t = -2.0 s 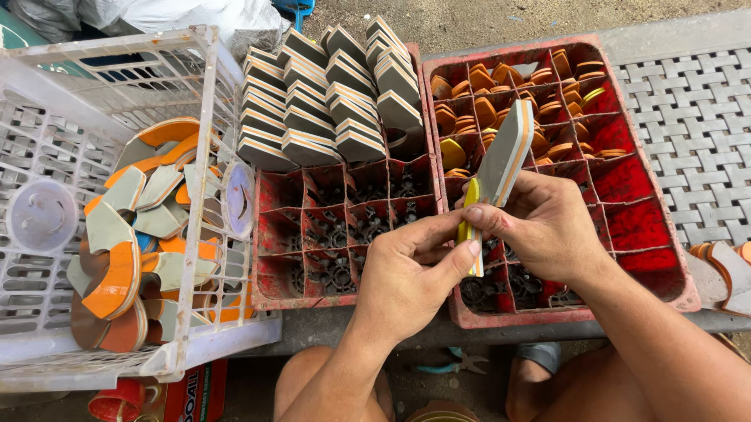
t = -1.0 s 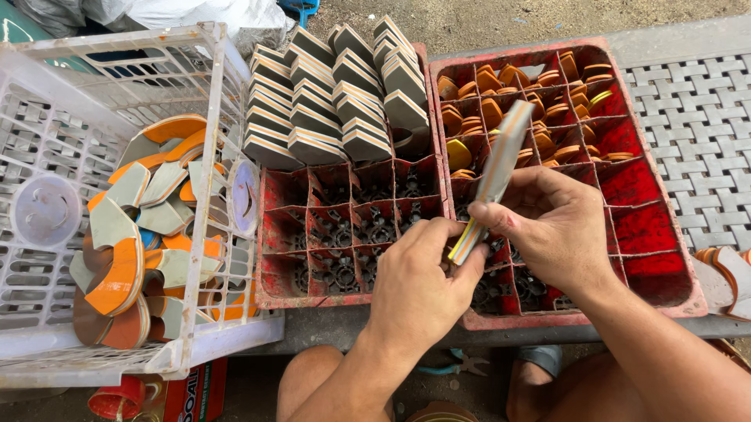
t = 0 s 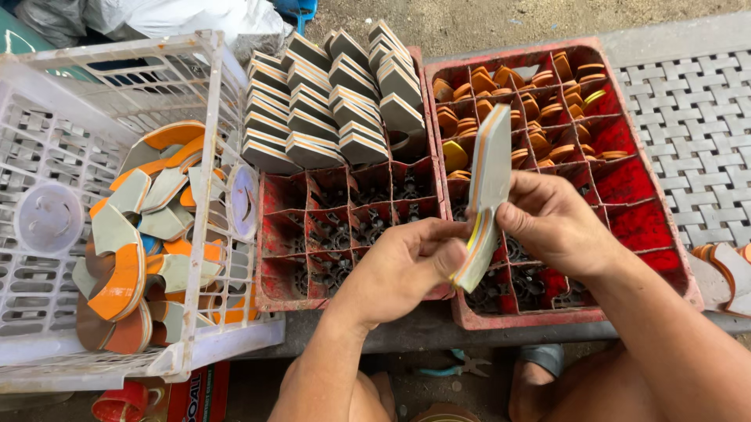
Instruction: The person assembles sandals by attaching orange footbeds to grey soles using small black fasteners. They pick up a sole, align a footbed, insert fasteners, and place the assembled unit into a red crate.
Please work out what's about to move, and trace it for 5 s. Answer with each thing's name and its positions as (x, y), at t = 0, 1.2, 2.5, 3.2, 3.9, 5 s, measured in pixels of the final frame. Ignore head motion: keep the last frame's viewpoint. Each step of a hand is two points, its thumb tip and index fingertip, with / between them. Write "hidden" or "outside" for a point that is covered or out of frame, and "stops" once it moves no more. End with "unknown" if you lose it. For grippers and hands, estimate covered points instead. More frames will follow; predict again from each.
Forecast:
grey layered blank with yellow grip: (485, 197) (395, 185) (448, 199) (448, 197) (440, 197) (464, 181)
curved yellow piece: (453, 156) (465, 147) (471, 241) (466, 240) (461, 240) (470, 233)
left hand: (467, 248)/(470, 237) (415, 216)/(435, 202) (460, 240)/(460, 210) (465, 241)/(461, 208) (461, 241)/(456, 210) (468, 239)/(463, 227)
right hand: (495, 208)/(472, 200) (480, 145)/(478, 136) (472, 227)/(467, 193) (471, 225)/(465, 188) (466, 278)/(460, 170) (486, 200)/(473, 196)

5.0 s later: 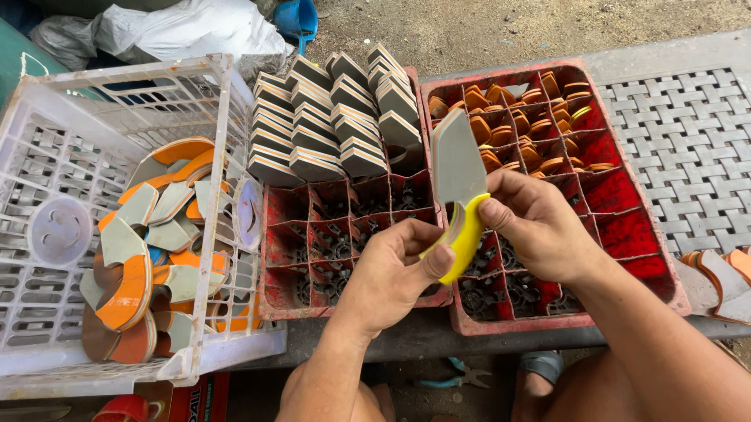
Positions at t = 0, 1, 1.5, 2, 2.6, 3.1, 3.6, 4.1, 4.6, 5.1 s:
grey layered blank with yellow grip: (458, 188) (462, 227) (477, 208) (490, 197) (490, 252) (363, 199) (102, 255) (161, 325) stops
curved yellow piece: (465, 238) (476, 247) (458, 233) (464, 237) (479, 278) (343, 250) (164, 293) (200, 331) stops
grey layered blank with orange stripe: (399, 131) (399, 131) (399, 131) (399, 131) (399, 131) (399, 131) (399, 131) (399, 131) (399, 131) (418, 117)
left hand: (462, 243)/(458, 233) (482, 264)/(481, 238) (477, 258)/(478, 231) (428, 217)/(481, 222) (468, 237)/(493, 261) (289, 214)/(341, 228) (58, 282)/(157, 278) (115, 291)/(30, 301) (368, 185)/(371, 187) (375, 192)/(372, 175)
right hand: (480, 206)/(467, 203) (484, 228)/(464, 198) (461, 226)/(449, 202) (470, 221)/(455, 201) (536, 174)/(484, 229) (564, 117)/(563, 128) (465, 182)/(459, 171) (465, 186)/(452, 174) (438, 151)/(438, 140) (427, 108)/(427, 90)

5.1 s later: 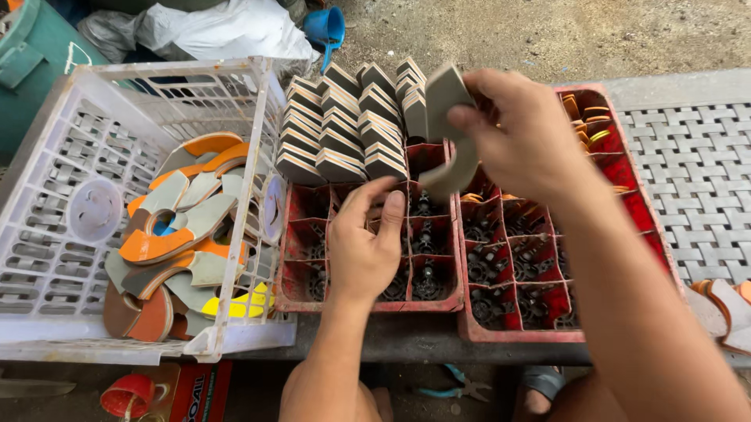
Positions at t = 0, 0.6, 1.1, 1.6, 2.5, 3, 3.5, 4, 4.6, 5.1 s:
grey layered blank with orange stripe: (452, 129) (415, 202) (419, 210) (462, 227) (498, 232) (502, 231) (495, 223) (493, 223) (499, 221) (513, 244)
curved orange piece: hidden (474, 194) (534, 181) (505, 258) (502, 272) (506, 272) (499, 264) (499, 266) (504, 266) (511, 278)
left hand: (402, 197)/(398, 181) (423, 212)/(427, 202) (422, 217)/(429, 204) (462, 245)/(467, 220) (496, 260)/(496, 227) (504, 275)/(501, 226) (495, 267)/(497, 223) (496, 269)/(498, 224) (500, 274)/(496, 217) (516, 287)/(481, 192)
right hand: (457, 121)/(458, 104) (485, 193)/(473, 188) (538, 139)/(527, 133) (508, 251)/(507, 212) (502, 256)/(499, 225) (508, 253)/(506, 222) (498, 333)/(500, 204) (496, 331)/(499, 212) (509, 334)/(505, 211) (509, 268)/(500, 245)

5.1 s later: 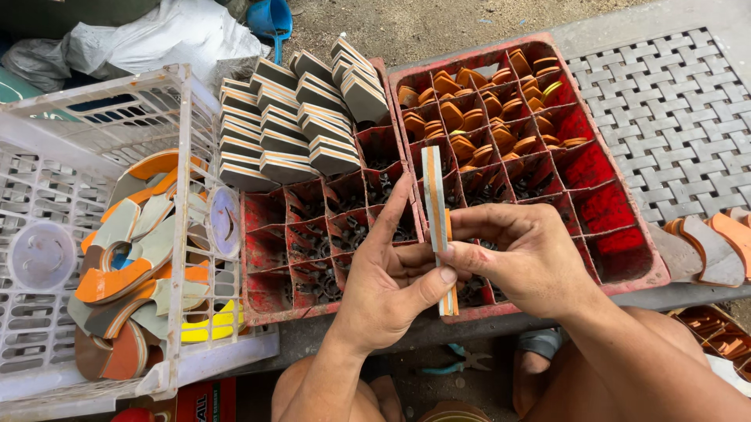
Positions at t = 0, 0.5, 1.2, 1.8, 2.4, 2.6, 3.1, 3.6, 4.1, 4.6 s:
grey layered blank with orange stripe: (439, 229) (445, 211) (434, 222) (517, 239) (445, 223) (454, 224) (581, 128) (585, 130) (481, 173) (500, 182)
curved orange piece: (452, 260) (457, 246) (449, 254) (509, 291) (441, 269) (448, 272) (561, 175) (564, 184) (484, 212) (489, 239)
curved orange piece: (426, 180) (426, 180) (426, 180) (426, 180) (426, 180) (426, 180) (427, 184) (427, 176) (463, 218) (451, 229)
left hand: (450, 271)/(408, 177) (443, 257)/(442, 201) (449, 268)/(426, 190) (457, 245)/(482, 246) (397, 221)/(430, 222) (419, 210)/(425, 216) (424, 190)/(422, 178) (410, 171)/(411, 158) (477, 139)/(447, 162) (466, 245)/(448, 214)
right hand: (450, 250)/(443, 226) (456, 234)/(450, 208) (447, 241)/(443, 220) (593, 174)/(485, 215) (480, 228)/(421, 201) (441, 249)/(432, 224) (563, 151)/(567, 125) (563, 155)/(560, 136) (476, 199)/(471, 169) (480, 215)/(463, 183)

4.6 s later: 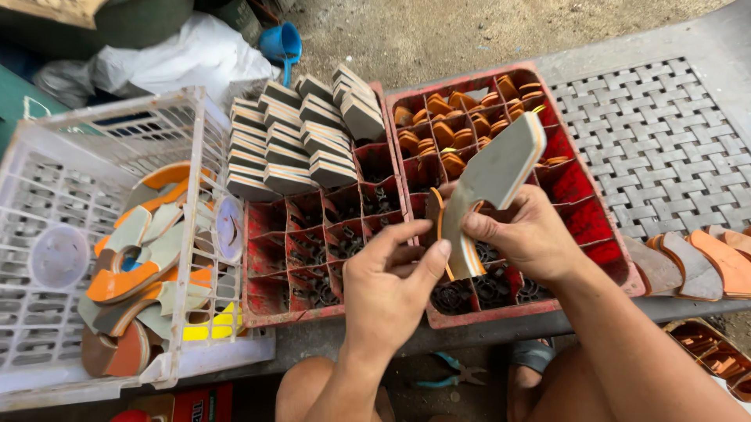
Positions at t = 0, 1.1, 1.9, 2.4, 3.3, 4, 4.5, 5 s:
grey layered blank with orange stripe: (485, 191) (463, 205) (455, 207) (458, 209) (461, 226) (467, 239) (452, 194) (446, 195)
curved orange piece: (475, 243) (462, 255) (462, 254) (464, 256) (465, 275) (468, 280) (451, 240) (452, 242)
curved orange piece: (439, 232) (442, 242) (443, 246) (447, 247) (444, 264) (446, 268) (433, 234) (436, 235)
left hand: (450, 244)/(436, 219) (443, 253)/(440, 238) (447, 254)/(443, 234) (449, 256)/(451, 244) (415, 237)/(465, 252) (411, 247)/(459, 253) (458, 257)/(425, 236) (445, 255)/(433, 231)
right hand: (466, 220)/(453, 193) (449, 236)/(451, 216) (447, 228)/(448, 209) (449, 228)/(450, 210) (445, 249)/(445, 223) (509, 198)/(441, 212) (474, 223)/(452, 222) (452, 235)/(446, 229)

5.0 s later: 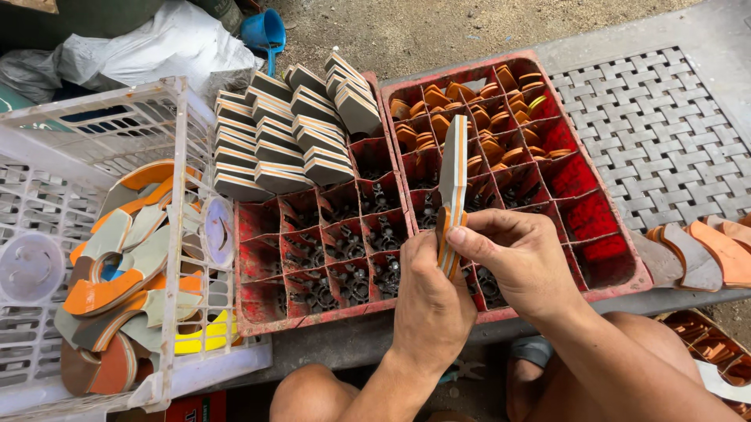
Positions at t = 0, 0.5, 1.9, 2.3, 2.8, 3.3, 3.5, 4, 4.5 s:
grey layered blank with orange stripe: (453, 193) (457, 200) (487, 275) (491, 281) (494, 281) (533, 255) (526, 258) (534, 249) (516, 264)
curved orange piece: (459, 244) (454, 251) (494, 316) (494, 326) (497, 324) (528, 303) (526, 304) (531, 299) (512, 311)
curved orange piece: (444, 238) (438, 246) (477, 315) (478, 322) (482, 322) (514, 298) (511, 299) (517, 293) (496, 307)
left hand: (451, 258)/(442, 234) (468, 267)/(447, 244) (481, 268)/(504, 298) (470, 272)/(499, 293) (466, 258)/(506, 283) (493, 275)/(523, 283) (518, 284)/(525, 279) (522, 287)/(538, 288) (452, 239)/(517, 274)
right hand: (459, 237)/(450, 229) (458, 243)/(448, 225) (559, 214)/(453, 247) (538, 237)/(462, 262) (555, 242)/(466, 265) (616, 188)/(504, 231) (613, 185)/(506, 233) (617, 175)/(512, 229) (596, 196)/(497, 248)

